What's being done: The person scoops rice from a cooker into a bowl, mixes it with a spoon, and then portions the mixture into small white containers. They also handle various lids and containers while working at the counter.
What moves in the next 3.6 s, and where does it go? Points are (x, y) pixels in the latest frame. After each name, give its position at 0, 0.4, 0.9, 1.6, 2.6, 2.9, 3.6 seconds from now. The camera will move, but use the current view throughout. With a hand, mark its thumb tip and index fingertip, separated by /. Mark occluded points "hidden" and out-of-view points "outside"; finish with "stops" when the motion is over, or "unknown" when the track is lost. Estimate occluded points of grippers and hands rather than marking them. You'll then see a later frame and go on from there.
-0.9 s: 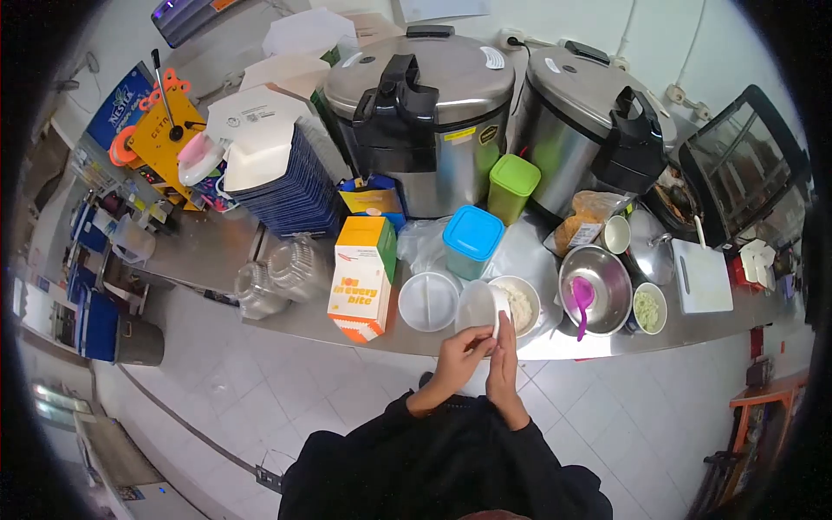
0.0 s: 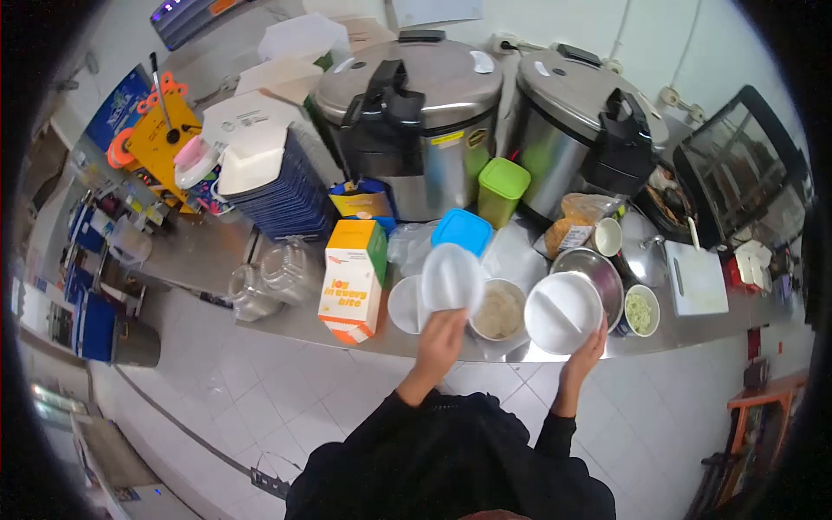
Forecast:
stack of white divided trays: (563, 312) (584, 349) (525, 314) (646, 368) (646, 419) (652, 388) (412, 301)
white round divided tray: (451, 281) (498, 309) stops
white round divided tray: hidden hidden hidden (635, 360) (642, 309) (656, 311) (641, 303)
left hand: (457, 323)/(460, 313) (502, 336)/(505, 333) (521, 342)/(522, 345) (630, 387)/(634, 387) (649, 320)/(646, 316) (652, 322)/(662, 314) (411, 305)/(413, 293)
right hand: (594, 327)/(600, 309) (616, 363)/(619, 346) (526, 345)/(536, 314) (641, 390)/(655, 369) (667, 425)/(666, 416) (675, 391)/(672, 379) (434, 288)/(431, 268)

